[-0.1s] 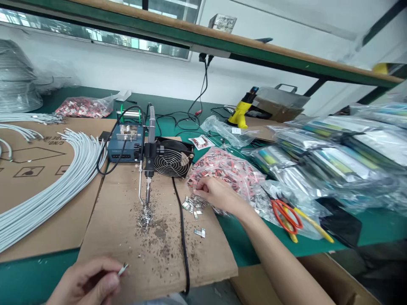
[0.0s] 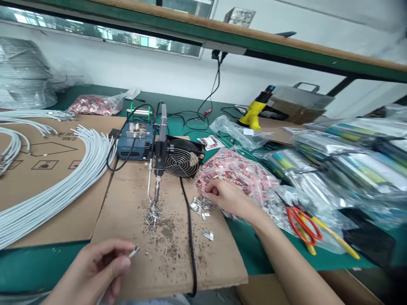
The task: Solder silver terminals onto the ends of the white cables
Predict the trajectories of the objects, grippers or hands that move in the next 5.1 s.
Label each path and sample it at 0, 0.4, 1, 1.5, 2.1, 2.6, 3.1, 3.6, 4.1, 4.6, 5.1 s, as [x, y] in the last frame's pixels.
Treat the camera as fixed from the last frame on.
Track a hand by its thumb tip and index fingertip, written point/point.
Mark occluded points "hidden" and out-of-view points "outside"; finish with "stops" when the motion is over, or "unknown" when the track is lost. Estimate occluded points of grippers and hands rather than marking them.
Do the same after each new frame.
white cable: [132, 254] [101, 258] [105, 250] [106, 252] [107, 246] [106, 250] [102, 254] [101, 255] [101, 254] [102, 258] [115, 262]
silver terminal with orange insert: [203, 191] [170, 205] [159, 207] [159, 205] [159, 205] [158, 204] [159, 206] [157, 209] [158, 205] [158, 210] [161, 220]
left hand: [137, 248]/[133, 244] [150, 208]/[147, 213] [152, 209]/[151, 222] [152, 207]/[153, 217] [152, 206]/[153, 217] [152, 209]/[152, 221] [153, 207]/[150, 215] [153, 210]/[151, 220] [153, 207]/[152, 217] [153, 210]/[149, 218] [158, 227]/[150, 235]
right hand: [207, 193]/[209, 196] [170, 206]/[168, 203] [156, 205]/[159, 207] [155, 206]/[159, 207] [158, 204]/[161, 205] [156, 206]/[159, 205] [155, 207]/[160, 209] [155, 209]/[159, 208] [157, 204]/[161, 206] [157, 209]/[159, 209] [158, 228]/[159, 230]

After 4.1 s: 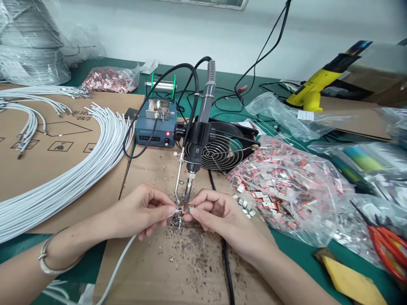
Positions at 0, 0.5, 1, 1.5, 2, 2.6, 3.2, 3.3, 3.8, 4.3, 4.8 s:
white cable: [119, 263] [120, 266] [135, 276] [133, 280] [136, 284] [128, 278] [127, 264] stops
silver terminal with orange insert: [188, 208] [186, 213] [192, 228] [191, 230] [194, 236] [194, 238] [187, 210] stops
left hand: [182, 210]/[178, 219] [181, 213]/[173, 218] [190, 241]/[177, 242] [187, 243]/[176, 247] [194, 253]/[177, 250] [189, 241]/[178, 245] [186, 214]/[177, 219] [187, 213]/[176, 220] [189, 213]/[177, 219] [186, 216]/[175, 220] [184, 217]/[174, 218]
right hand: [188, 208]/[191, 208] [185, 212]/[186, 210] [188, 239]/[189, 240] [182, 238]/[185, 243] [190, 258]/[193, 276] [187, 237]/[189, 232] [188, 212]/[186, 209] stops

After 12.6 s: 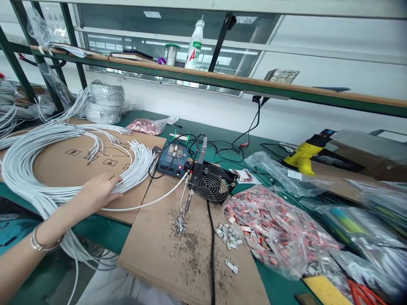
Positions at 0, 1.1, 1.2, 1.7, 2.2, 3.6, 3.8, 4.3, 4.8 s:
white cable: [148, 204] [126, 148] stops
white cable: hidden [185, 282] [179, 291] [174, 298] [173, 294] [176, 281] [176, 280] [168, 255] [161, 235]
left hand: [123, 186]/[119, 180] [191, 279]/[190, 302] [185, 288]/[180, 302] [171, 304]/outside outside [177, 289]/[173, 296] [169, 285]/[172, 291] unknown

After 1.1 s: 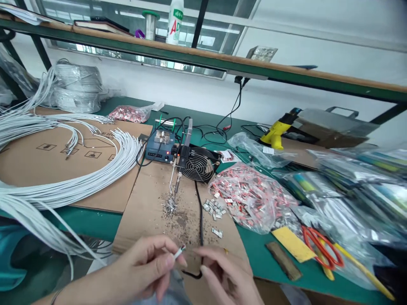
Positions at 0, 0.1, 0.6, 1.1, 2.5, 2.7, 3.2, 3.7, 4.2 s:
white cable: [177, 253] [173, 262] [170, 268] [168, 265] [170, 254] [170, 254] [161, 234] [154, 218] [131, 216]
silver terminal with orange insert: hidden hidden hidden hidden hidden hidden hidden [217, 190] [177, 199]
left hand: [182, 250]/[183, 269] [178, 258]/[175, 271] [167, 274]/[165, 280] [174, 275]/[166, 282] [171, 261]/[168, 268] [164, 259]/[168, 263] unknown
right hand: [196, 262]/[187, 250] [184, 263]/[177, 253] [172, 265]/[173, 271] [173, 260]/[174, 278] [173, 257]/[172, 250] [173, 252]/[174, 256] [199, 218]/[195, 206] [220, 192]/[222, 194] [176, 198]/[176, 195]

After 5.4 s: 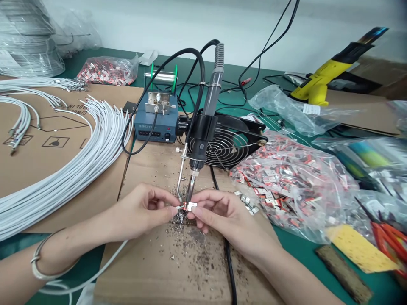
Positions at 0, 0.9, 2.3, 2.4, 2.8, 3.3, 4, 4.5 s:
left hand: [183, 209]/[181, 211] [184, 210]/[179, 211] [188, 211]/[181, 217] [191, 213]/[182, 218] [188, 213]/[183, 219] [187, 215]/[178, 215] stops
right hand: [190, 209]/[187, 204] [189, 209]/[188, 203] [189, 211]/[189, 206] [190, 210]/[189, 207] [193, 211]/[189, 208] [188, 212]/[187, 205] [193, 214]/[191, 210] [191, 215]/[191, 212]

